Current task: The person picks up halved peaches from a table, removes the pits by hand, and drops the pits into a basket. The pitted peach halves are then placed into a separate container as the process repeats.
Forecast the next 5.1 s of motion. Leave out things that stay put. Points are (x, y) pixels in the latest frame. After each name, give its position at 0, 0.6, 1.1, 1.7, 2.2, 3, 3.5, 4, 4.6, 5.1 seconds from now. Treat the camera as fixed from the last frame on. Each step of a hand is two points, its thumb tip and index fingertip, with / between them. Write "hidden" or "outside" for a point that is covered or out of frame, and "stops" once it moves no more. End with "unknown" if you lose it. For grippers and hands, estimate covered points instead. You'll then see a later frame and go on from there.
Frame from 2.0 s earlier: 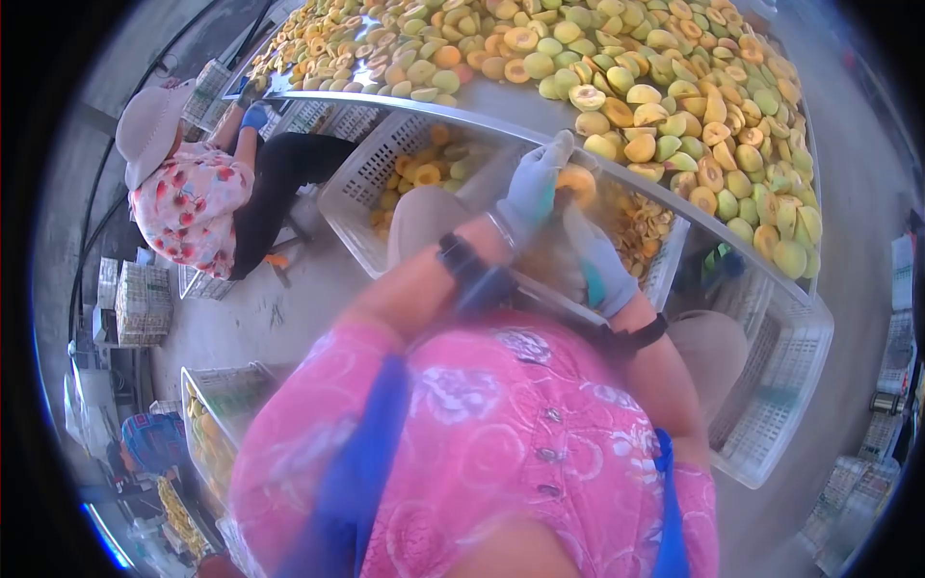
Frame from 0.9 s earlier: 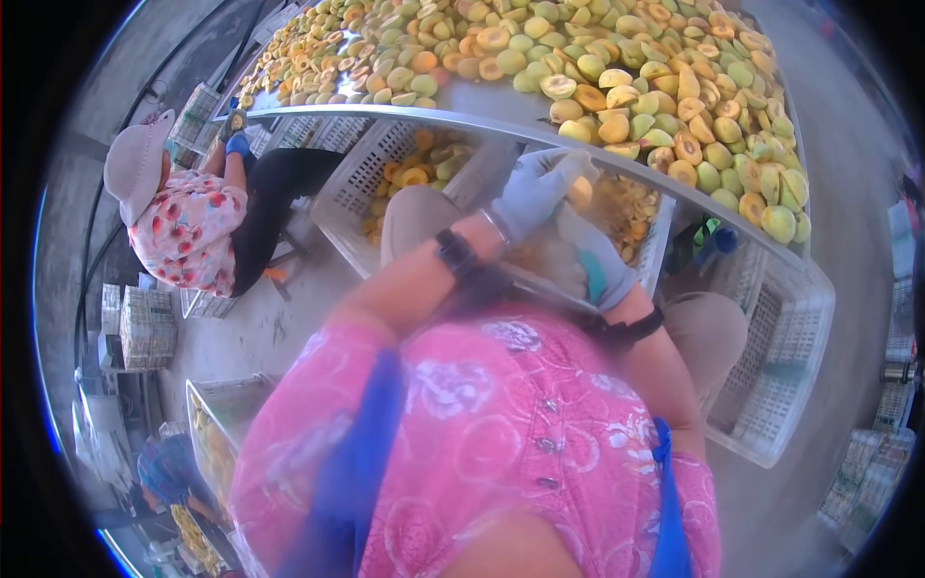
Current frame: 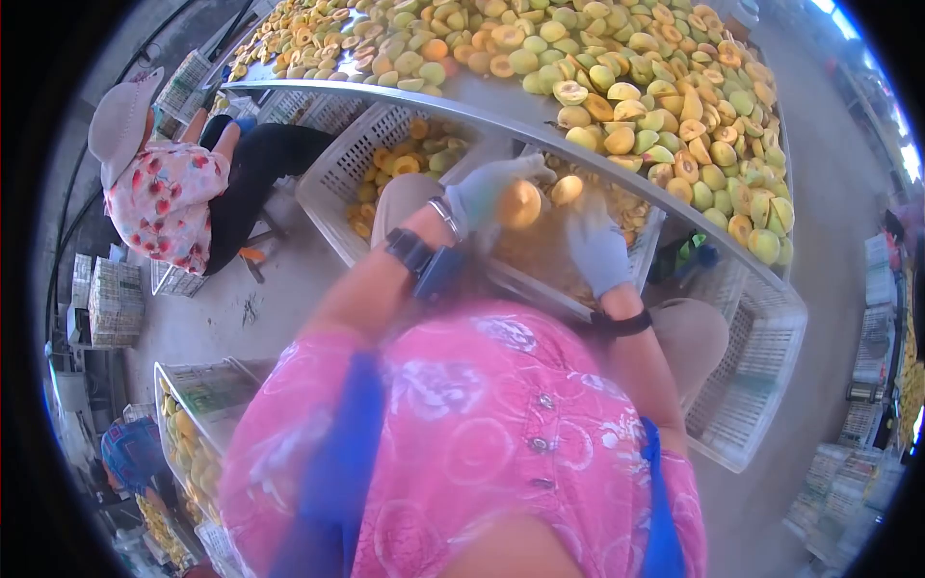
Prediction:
yellow peach half: (519, 204) (537, 264) (403, 168) stops
greenish peach half: hidden hidden hidden hidden hidden (562, 90) (548, 158) (542, 177) (550, 182) (552, 187)
small metal pitting tool: (572, 195) (569, 232) (602, 232) (596, 224) (590, 214) (577, 197) (567, 184) (552, 184) (554, 193) hidden
left hand: (533, 158)/(549, 171) (536, 262)/(550, 248) (353, 153)/(375, 148) (337, 209)/(340, 206) (421, 111)/(427, 94) (571, 91)/(564, 78) (527, 130)/(553, 133) (551, 175)/(561, 159) (539, 144)/(566, 168) (545, 130)/(574, 175)
right hand: (569, 221)/(580, 204) (556, 244)/(553, 236) (599, 227)/(602, 228) (551, 215)/(558, 214) (589, 220)/(590, 216) (599, 238)/(594, 231) (561, 188)/(558, 183) (548, 197)/(546, 197) (549, 206)/(538, 208) (558, 207)/(540, 223)

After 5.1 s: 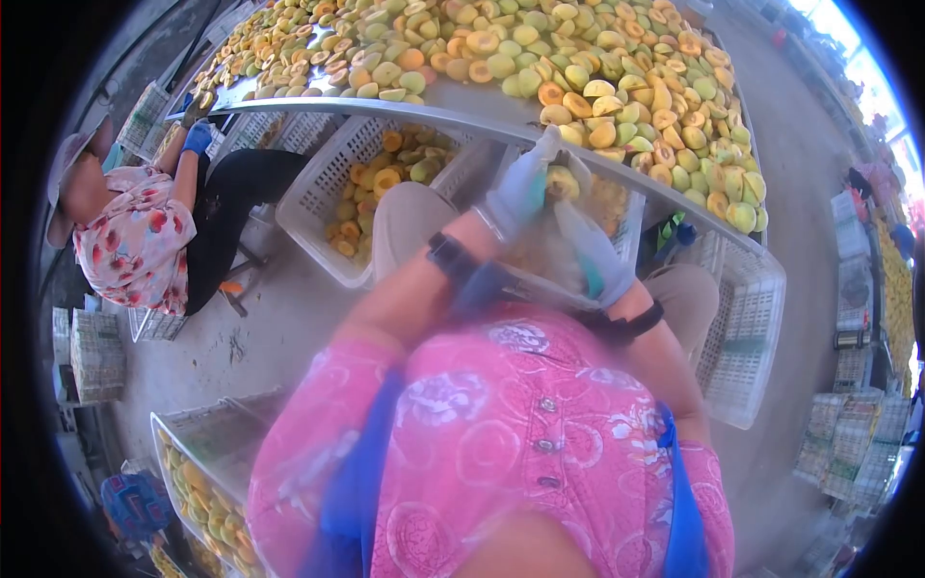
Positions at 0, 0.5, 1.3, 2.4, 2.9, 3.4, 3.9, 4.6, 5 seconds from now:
yellow peach half: (555, 116) (555, 116) (555, 116) (582, 166) (587, 172) (587, 171) (592, 167) (584, 185) (554, 172)
small metal pitting tool: hidden hidden (591, 171) (590, 178) (592, 179) (587, 179) hidden hidden (571, 189)
left hand: (551, 131)/(579, 170) (564, 150)/(571, 202) (483, 102)/(478, 95) (568, 144)/(588, 145) (578, 154)/(592, 152) (578, 160)/(594, 159) (588, 154)/(599, 157) (602, 152)/(594, 196) (545, 135)/(568, 156)
right hand: (569, 201)/(551, 218) (558, 212)/(544, 226) (595, 183)/(591, 194) (593, 188)/(577, 192) (598, 192)/(578, 194) (587, 192)/(568, 193) (589, 187)/(568, 194) (564, 207)/(556, 225) (581, 201)/(589, 225)

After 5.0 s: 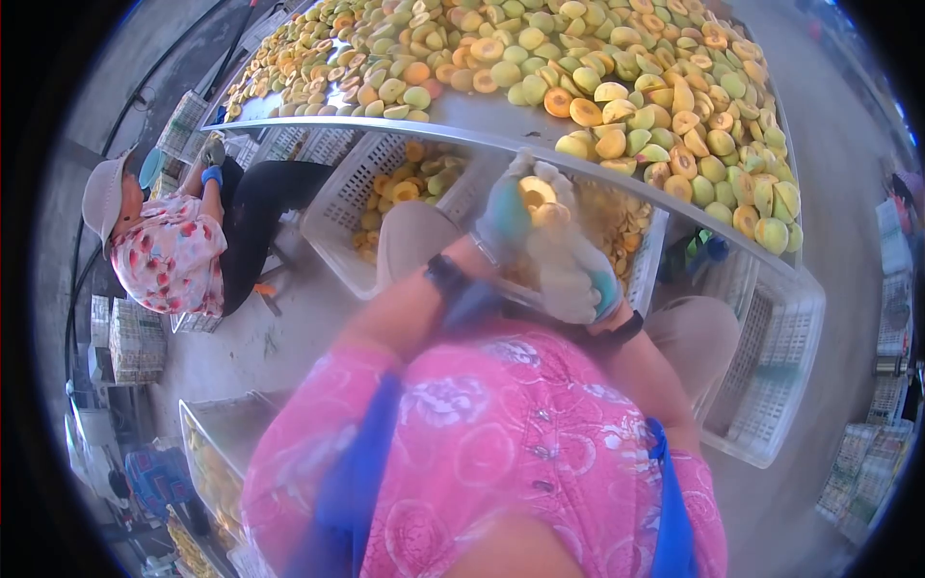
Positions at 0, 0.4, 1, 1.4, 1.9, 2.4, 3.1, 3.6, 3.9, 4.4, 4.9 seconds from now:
yellow peach half: (572, 147) (572, 147) (576, 141) (573, 169) (577, 194) (550, 176) (556, 193) (560, 194) (568, 196) (574, 199) (584, 193)
small metal pitting tool: (548, 214) (586, 197) (604, 193) (604, 195) (596, 201) (594, 197) (562, 203) (561, 204) (551, 212) (557, 209) (564, 201)
left hand: (528, 152)/(552, 175) (503, 135)/(491, 128) (583, 130)/(576, 118) (556, 150)/(582, 146) (564, 181)/(587, 177) (538, 161)/(551, 154) (539, 181)/(559, 171) (543, 172)/(572, 167) (551, 179)/(575, 176) (559, 151)/(584, 177) (570, 150)/(591, 176)
right hand: (563, 225)/(565, 255) (597, 207)/(583, 224) (608, 207)/(590, 219) (604, 209)/(583, 210) (602, 209)/(580, 209) (588, 216)/(572, 205) (565, 213)/(553, 212) (566, 214)/(544, 224) (547, 220)/(528, 226) (558, 216)/(541, 223) (557, 220)/(533, 226)

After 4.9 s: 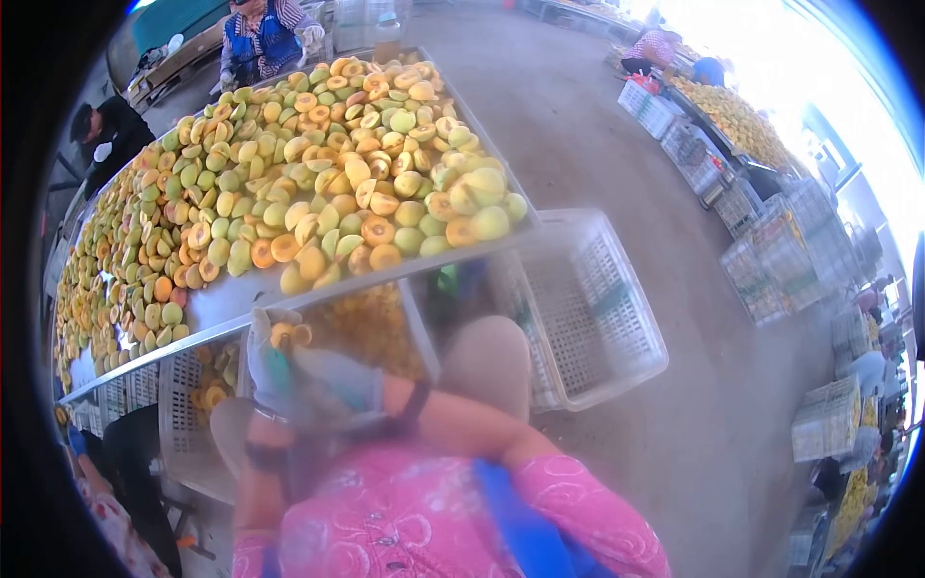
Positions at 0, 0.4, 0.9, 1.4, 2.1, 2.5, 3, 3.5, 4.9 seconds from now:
yellow peach half: (288, 337) (282, 346) (276, 356) (264, 367) (259, 373) (262, 378) hidden hidden hidden
yellow peach half: (309, 262) (309, 262) (309, 262) (309, 262) (309, 262) (309, 262) (309, 262) (309, 262) (290, 332)
small metal pitting tool: (298, 341) (305, 340) (317, 338) (277, 369) (279, 381) (280, 388) (293, 331) (311, 315) (304, 338)
left hand: (258, 312)/(286, 318) (289, 339)/(291, 330) (268, 345)/(280, 331) (249, 354)/(253, 329) (221, 343)/(265, 350) (224, 342)/(274, 359) (178, 342)/(182, 336) (303, 283)/(282, 259) (264, 304)/(297, 308)
right hand: (303, 360)/(290, 377) (310, 343)/(303, 368) (319, 334)/(312, 358) (277, 382)/(280, 381) (289, 410)/(277, 389) (283, 394)/(281, 417) (312, 333)/(298, 356) (322, 313)/(311, 335) (307, 353)/(306, 355)

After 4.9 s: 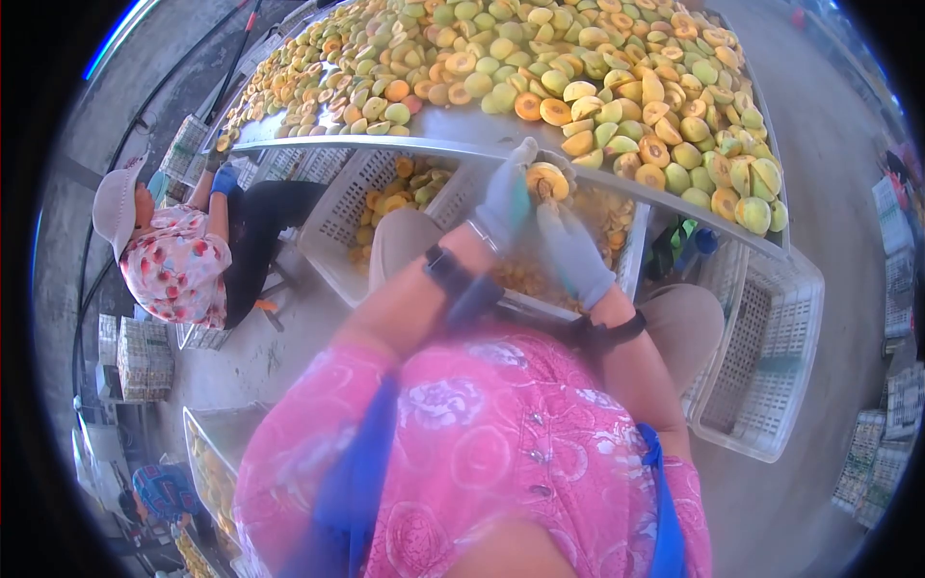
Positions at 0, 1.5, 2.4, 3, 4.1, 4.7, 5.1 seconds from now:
yellow-orange peach half: (555, 111) (555, 111) (547, 123) (532, 171) (529, 187) (527, 196) (489, 192)
left hand: (530, 143)/(563, 166) (390, 145)/(391, 141) (543, 133)/(534, 109) (510, 137)/(544, 155) (511, 171)/(537, 162) (517, 150)/(541, 187) (474, 149)/(498, 175)
right hand: (544, 212)/(536, 215) (565, 203)/(551, 217) (569, 199)/(550, 212) (551, 201)/(541, 208) (536, 204)/(530, 213) (535, 225)/(520, 240) (538, 215)/(531, 230)

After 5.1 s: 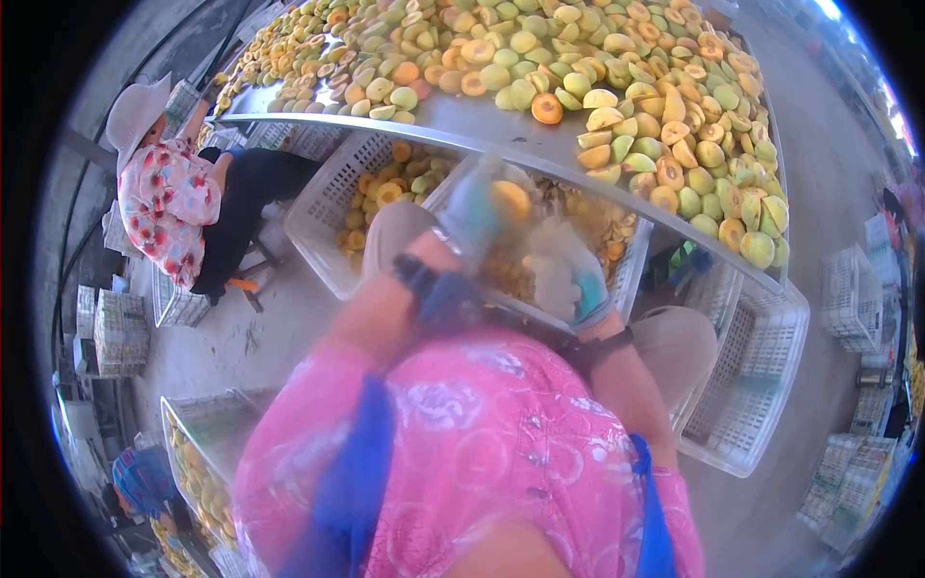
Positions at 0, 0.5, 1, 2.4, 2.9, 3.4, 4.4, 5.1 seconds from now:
deep orange peach half: (546, 110) (546, 110) (560, 116) (513, 194) (510, 194) (511, 209) hidden hidden
small metal pitting tool: (559, 201) (560, 196) (556, 204) (528, 203) (531, 201) (534, 204) (539, 209) (542, 219)
left hand: (496, 151)/(519, 183) (513, 122)/(505, 104) (559, 124)/(559, 102) (505, 171)/(530, 170) (495, 165)/(521, 170) (505, 154)/(528, 198) (456, 118)/(447, 107) (559, 114)/(542, 88)
right hand: (558, 232)/(552, 249) (563, 215)/(546, 229) (557, 214)/(547, 228) (526, 219)/(520, 213) (525, 224)/(526, 210) (501, 241)/(498, 249) (545, 217)/(533, 241) (546, 217)/(531, 232)

